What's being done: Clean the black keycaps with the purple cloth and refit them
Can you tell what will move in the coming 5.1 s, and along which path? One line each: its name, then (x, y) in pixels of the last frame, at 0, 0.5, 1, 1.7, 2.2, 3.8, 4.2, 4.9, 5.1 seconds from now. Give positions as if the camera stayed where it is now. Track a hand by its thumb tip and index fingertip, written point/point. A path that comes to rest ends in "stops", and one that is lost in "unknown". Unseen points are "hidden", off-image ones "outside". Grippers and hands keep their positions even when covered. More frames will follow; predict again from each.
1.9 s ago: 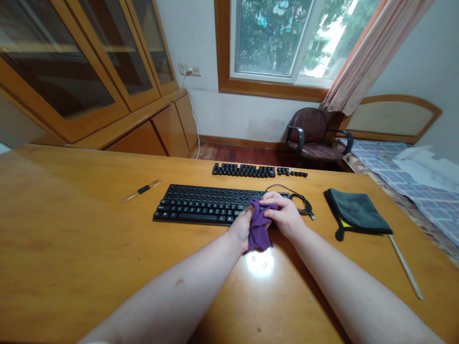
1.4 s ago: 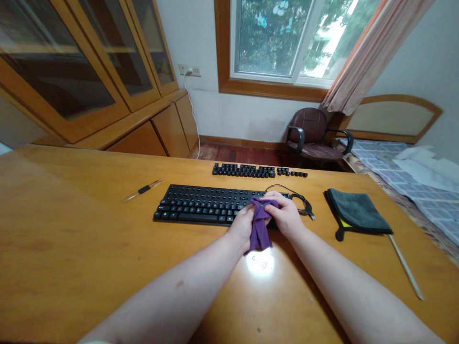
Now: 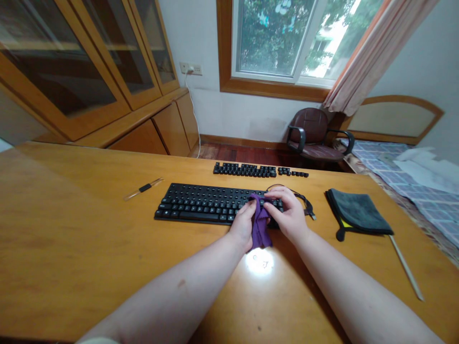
purple cloth: (260, 222) (260, 222) (285, 241) (284, 247) (284, 248) (272, 238) (260, 218) stops
left hand: (258, 199)/(261, 200) (258, 199)/(262, 201) (286, 247)/(280, 252) (284, 251)/(278, 255) (283, 250)/(279, 255) (275, 222)/(275, 225) (260, 201)/(269, 206) (257, 199)/(265, 203) unknown
right hand: (267, 204)/(266, 198) (266, 204)/(265, 200) (265, 197)/(265, 193) (257, 204)/(256, 201) (256, 204)/(255, 201) (271, 202)/(270, 203) (282, 181)/(281, 178) (276, 180)/(276, 178) (275, 178)/(276, 175)

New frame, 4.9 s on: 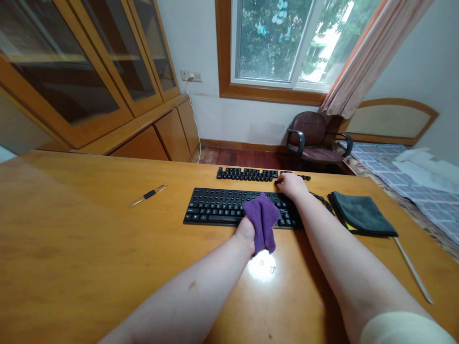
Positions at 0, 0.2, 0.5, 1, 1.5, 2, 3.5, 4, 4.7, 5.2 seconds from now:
black keycap: (277, 182) (278, 177) hidden hidden hidden (265, 203) (263, 202) hidden hidden hidden
right hand: (278, 184)/(278, 182) (279, 182)/(279, 179) (272, 211)/(270, 205) (269, 209)/(269, 196) (271, 199)/(271, 206) (269, 199)/(265, 193) (266, 204)/(265, 205) (264, 206)/(262, 196) (260, 209)/(259, 197) (262, 208)/(265, 202)

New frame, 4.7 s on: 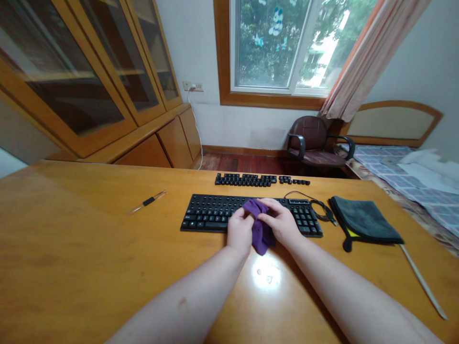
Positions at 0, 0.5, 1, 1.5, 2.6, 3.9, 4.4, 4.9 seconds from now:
purple cloth: (259, 225) (259, 225) (258, 223) (257, 223) (258, 224) (258, 222) (256, 224) (274, 237)
black keycap: hidden hidden hidden hidden hidden (264, 208) (262, 209) (271, 197)
left hand: (258, 211)/(257, 204) (258, 211)/(257, 204) (255, 210)/(255, 203) (259, 210)/(255, 202) (261, 211)/(258, 205) (258, 208)/(256, 205) (255, 208)/(253, 204) (274, 233)/(278, 226)
right hand: (258, 216)/(256, 203) (259, 215)/(262, 208) (264, 209)/(259, 204) (268, 207)/(266, 206) (263, 210)/(261, 213) (268, 206)/(266, 197) (263, 213)/(261, 208) (274, 199)/(274, 196)

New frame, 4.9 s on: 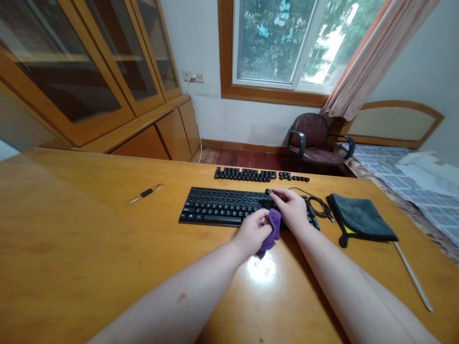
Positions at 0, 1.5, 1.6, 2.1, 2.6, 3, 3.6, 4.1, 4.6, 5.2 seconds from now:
purple cloth: (272, 231) (269, 237) (270, 237) (269, 237) (267, 239) (260, 224) (257, 223) (258, 219) (258, 217) (258, 214)
black keycap: (270, 192) (266, 203) (266, 203) (265, 204) hidden hidden hidden hidden hidden hidden
left hand: (272, 227)/(276, 220) (267, 231)/(265, 205) (267, 231)/(265, 206) (267, 231)/(266, 206) (266, 218)/(270, 211) (256, 209)/(257, 214) (257, 209)/(261, 210) (255, 203)/(262, 199) (259, 206)/(259, 200) (254, 202)/(255, 197)
right hand: (273, 194)/(273, 191) (267, 204)/(267, 204) (267, 204)/(266, 205) (267, 203)/(267, 205) (271, 199)/(269, 201) (275, 187)/(275, 180) (272, 185)/(270, 181) (271, 193)/(272, 188) (263, 207)/(259, 200) (265, 194)/(268, 203)

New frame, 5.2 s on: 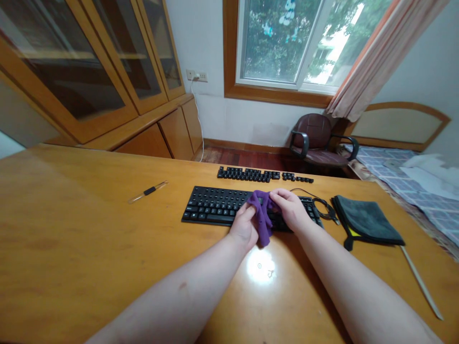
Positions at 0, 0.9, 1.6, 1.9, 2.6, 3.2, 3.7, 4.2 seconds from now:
right hand: (270, 195)/(273, 204) (266, 210)/(265, 203) (268, 209)/(262, 204) (267, 210)/(264, 201) (272, 205)/(263, 201) (270, 208)/(264, 199) (268, 207)/(264, 203) (270, 207)/(261, 198)

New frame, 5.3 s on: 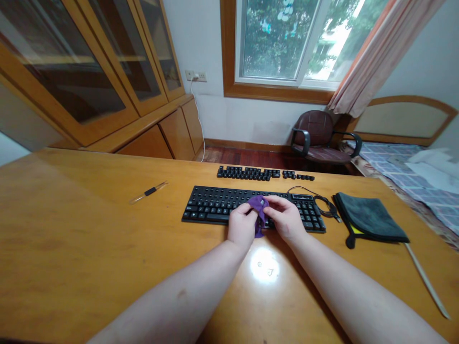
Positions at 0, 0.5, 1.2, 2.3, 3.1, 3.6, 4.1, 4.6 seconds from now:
purple cloth: (259, 210) (260, 212) (261, 211) (261, 208) (260, 217) (258, 218) (282, 237) (283, 242)
black keycap: hidden hidden hidden hidden (264, 201) (264, 200) (274, 193) (262, 201)
left hand: (260, 207)/(262, 200) (260, 206)/(261, 200) (258, 211)/(262, 204) (259, 207)/(260, 200) (258, 203)/(258, 196) (259, 205)/(260, 198) (278, 234)/(283, 240) (281, 235)/(281, 245)
right hand: (263, 209)/(263, 200) (265, 206)/(263, 200) (265, 204)/(263, 202) (268, 202)/(267, 192) (269, 202)/(266, 200) (264, 206)/(266, 198) (274, 197)/(274, 191) (267, 205)/(263, 201)

